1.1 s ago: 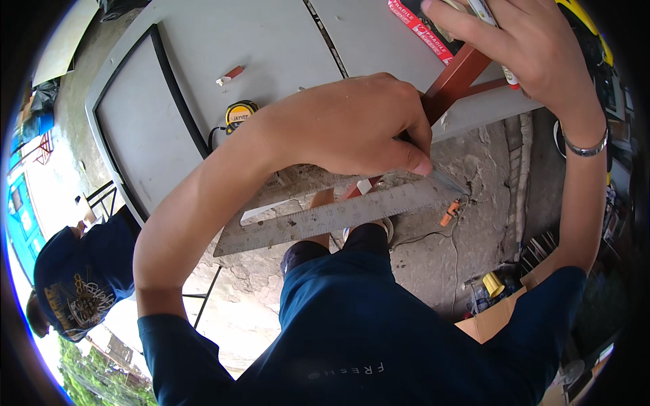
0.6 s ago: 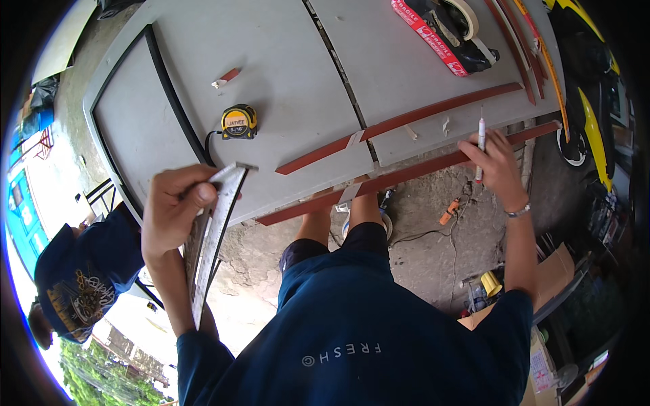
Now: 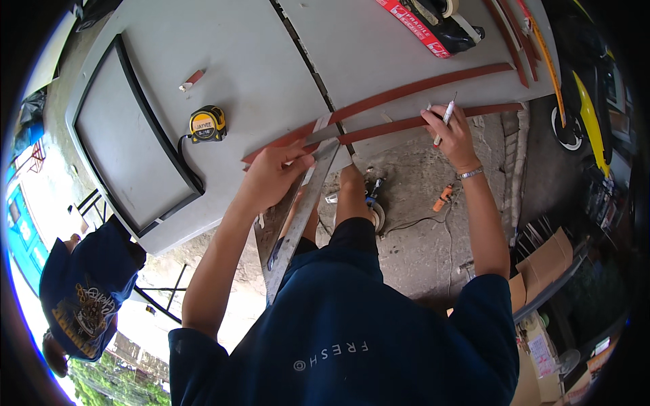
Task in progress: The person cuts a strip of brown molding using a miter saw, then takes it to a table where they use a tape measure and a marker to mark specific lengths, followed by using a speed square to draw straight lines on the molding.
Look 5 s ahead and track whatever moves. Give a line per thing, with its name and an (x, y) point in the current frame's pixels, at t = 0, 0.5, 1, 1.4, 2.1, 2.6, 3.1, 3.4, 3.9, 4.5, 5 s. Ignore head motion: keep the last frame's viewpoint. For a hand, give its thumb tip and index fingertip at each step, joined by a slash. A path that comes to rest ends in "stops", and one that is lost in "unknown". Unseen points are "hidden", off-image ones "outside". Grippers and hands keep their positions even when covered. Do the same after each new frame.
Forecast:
metal speed square: (291, 208) (274, 174) (295, 183) (298, 180) (295, 180) (294, 180) (293, 180) (294, 179) (294, 179) (295, 178) (254, 111)
white marker with red end: (445, 122) (428, 113) (435, 107) (437, 107) (436, 107) (436, 106) (414, 156) (347, 171) (342, 170) (372, 189) (414, 197)
long brown molding strip: (396, 126) (381, 115) (385, 117) (385, 117) (384, 113) (382, 113) (377, 116) (378, 116) (377, 117) (378, 116) (384, 114)
long brown molding strip with white edge: (374, 101) (360, 77) stops
left hand: (307, 157)/(306, 152) (276, 136)/(275, 128) (296, 149)/(294, 143) (298, 151)/(297, 141) (298, 151)/(298, 141) (297, 150)/(297, 139) (297, 150)/(297, 139) (296, 150)/(296, 138) (297, 151)/(297, 138) (297, 150)/(298, 137) (243, 46)/(239, 46)
right hand: (427, 125)/(423, 111) (424, 122)/(403, 107) (423, 110)/(409, 98) (420, 110)/(410, 97) (419, 108)/(408, 95) (419, 107)/(409, 95) (405, 158)/(409, 128) (334, 162)/(341, 153) (329, 160)/(335, 151) (359, 176)/(364, 168) (406, 186)/(409, 173)

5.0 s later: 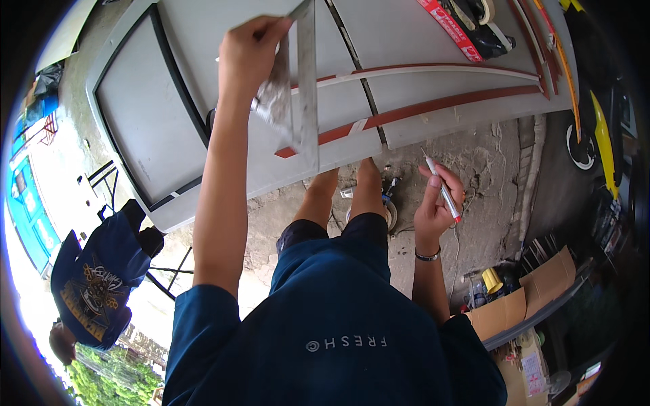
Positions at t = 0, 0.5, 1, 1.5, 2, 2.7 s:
metal speed square: (290, 89) (306, 4) stops
white marker with red end: (443, 188) (456, 196) (435, 162) (488, 178) (531, 55) (506, 29)
long brown molding strip: (414, 110) (414, 110) (414, 110) (414, 110) (414, 110) (405, 119)
left hand: (290, 23)/(284, 24) outside (236, 53)/(232, 41) (242, 87)/(232, 72) (333, 154)/(333, 155) (377, 112)/(380, 118)
right hand: (434, 178)/(438, 166) (455, 190)/(458, 175) (451, 163)/(441, 144) (472, 174)/(472, 155) (521, 66)/(521, 60) (483, 67)/(481, 53)

